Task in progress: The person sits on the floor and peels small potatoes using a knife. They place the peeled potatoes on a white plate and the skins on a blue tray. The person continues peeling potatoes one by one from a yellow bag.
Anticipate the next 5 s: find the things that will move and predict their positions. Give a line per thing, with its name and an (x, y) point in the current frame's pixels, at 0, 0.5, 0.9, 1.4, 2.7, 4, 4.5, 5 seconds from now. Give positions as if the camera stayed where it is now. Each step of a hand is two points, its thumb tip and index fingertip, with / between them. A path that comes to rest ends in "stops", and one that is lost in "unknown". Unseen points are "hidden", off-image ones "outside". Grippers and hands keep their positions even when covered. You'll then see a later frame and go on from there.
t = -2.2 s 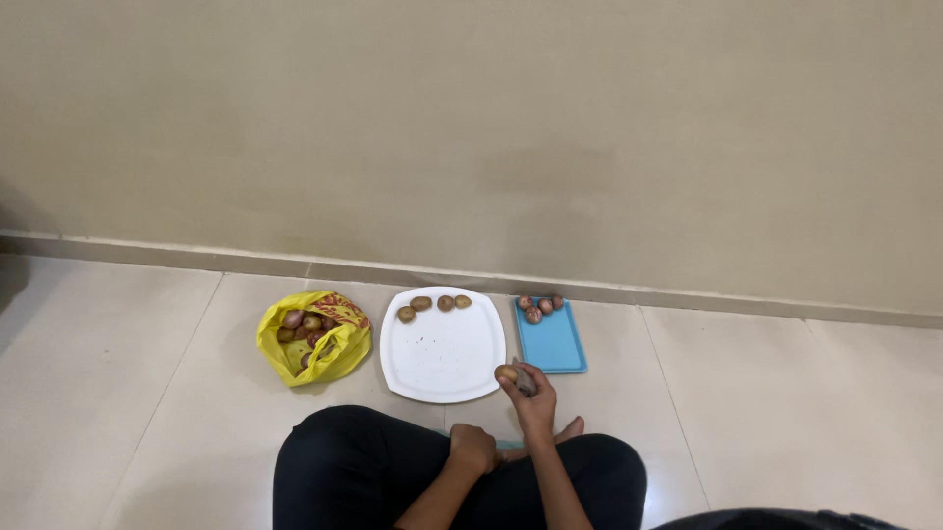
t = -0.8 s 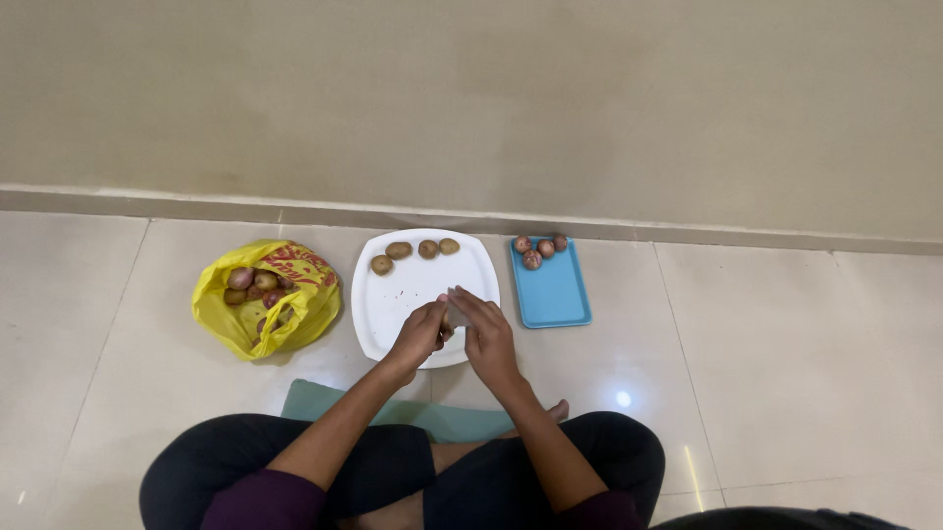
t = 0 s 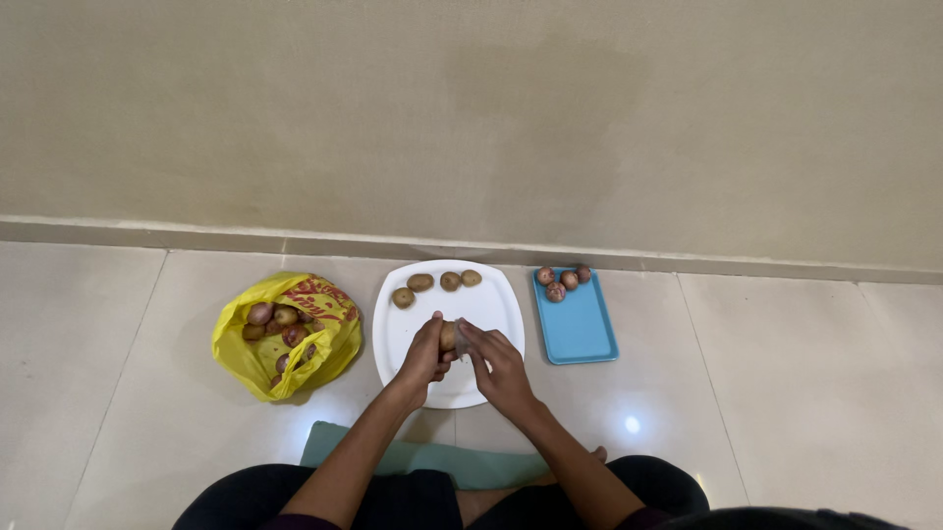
small brown potato: (448, 336) (459, 333) (458, 329) (460, 333) (463, 348) (463, 343) stops

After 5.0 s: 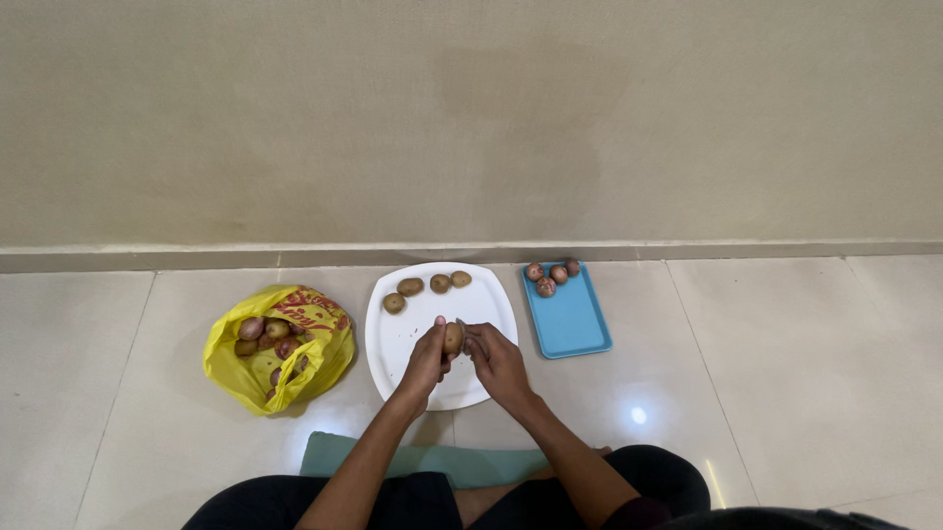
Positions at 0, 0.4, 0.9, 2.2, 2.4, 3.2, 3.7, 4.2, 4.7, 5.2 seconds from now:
right hand: (467, 341)/(464, 329) (467, 342)/(464, 322) (465, 351)/(456, 340) (461, 361)/(450, 350) (470, 342)/(467, 335) (457, 363)/(451, 356) (469, 346)/(468, 328) (462, 360)/(452, 349) (473, 345)/(459, 329) (463, 359)/(449, 347)

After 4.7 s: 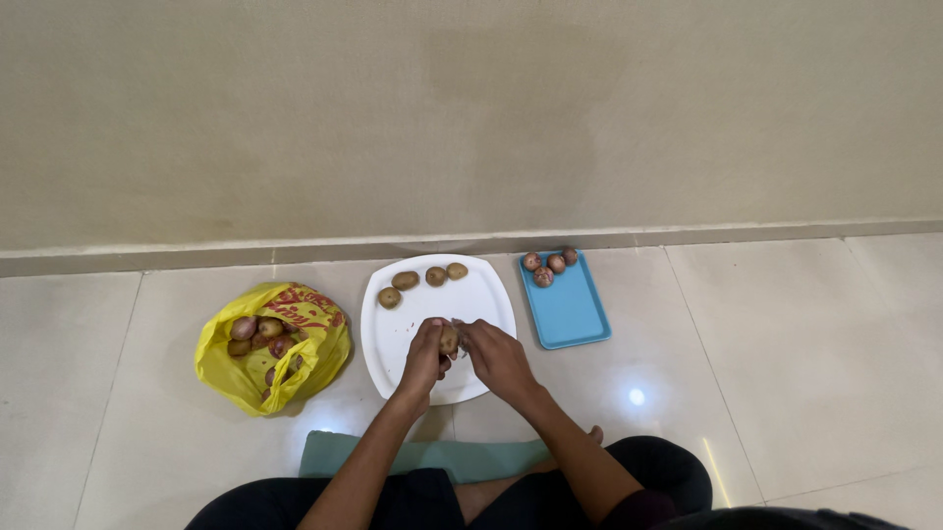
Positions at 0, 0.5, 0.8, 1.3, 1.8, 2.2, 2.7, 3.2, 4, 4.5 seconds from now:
right hand: (471, 339)/(457, 323) (462, 354)/(447, 342) (460, 356)/(449, 347) (469, 334)/(470, 322) (460, 349)/(449, 335) (468, 342)/(455, 326) (471, 344)/(461, 329) (472, 341)/(459, 326) (465, 343)/(458, 333) (462, 343)/(457, 330)

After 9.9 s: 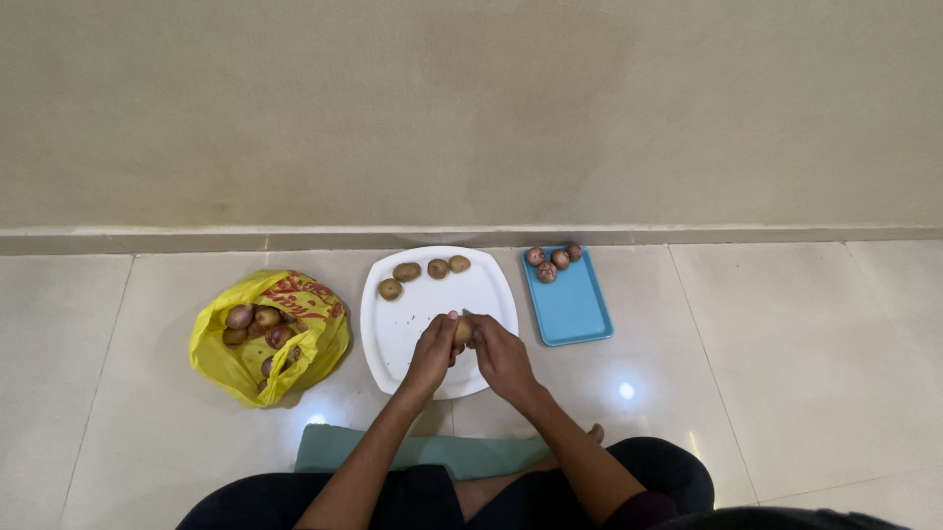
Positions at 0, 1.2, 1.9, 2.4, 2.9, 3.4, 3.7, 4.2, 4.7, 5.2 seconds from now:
small grey scraping tool: (471, 327) (469, 340) (471, 338) (455, 342) (470, 331) (461, 342) (465, 338) (476, 327) (461, 337) (468, 327)
right hand: (476, 332)/(468, 316) (468, 337)/(459, 330) (472, 332)/(468, 324) (458, 351)/(451, 338) (471, 332)/(470, 323) (467, 346)/(461, 334) (470, 344)/(464, 327) (478, 326)/(478, 312) (463, 345)/(455, 333) (475, 332)/(466, 317)

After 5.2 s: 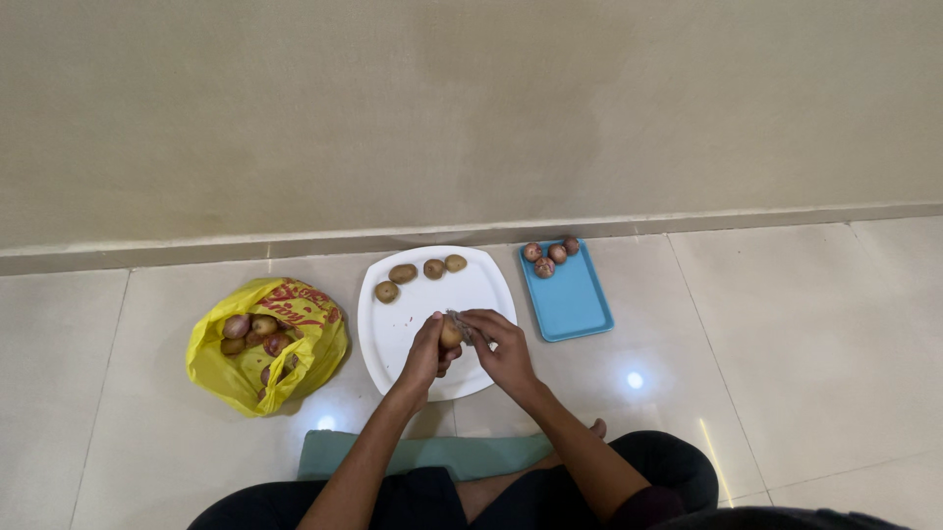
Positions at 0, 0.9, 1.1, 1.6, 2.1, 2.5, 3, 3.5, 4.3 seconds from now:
small grey scraping tool: (463, 327) (444, 332) (442, 334) (460, 324) (447, 330) (456, 324) (451, 331) (460, 329) (452, 332)
right hand: (471, 332)/(460, 317) (463, 344)/(450, 334) (464, 352)/(450, 343) (470, 334)/(463, 319) (462, 346)/(451, 335) (465, 334)/(459, 320) (460, 343)/(455, 334) (467, 335)/(458, 318) (461, 343)/(454, 331)

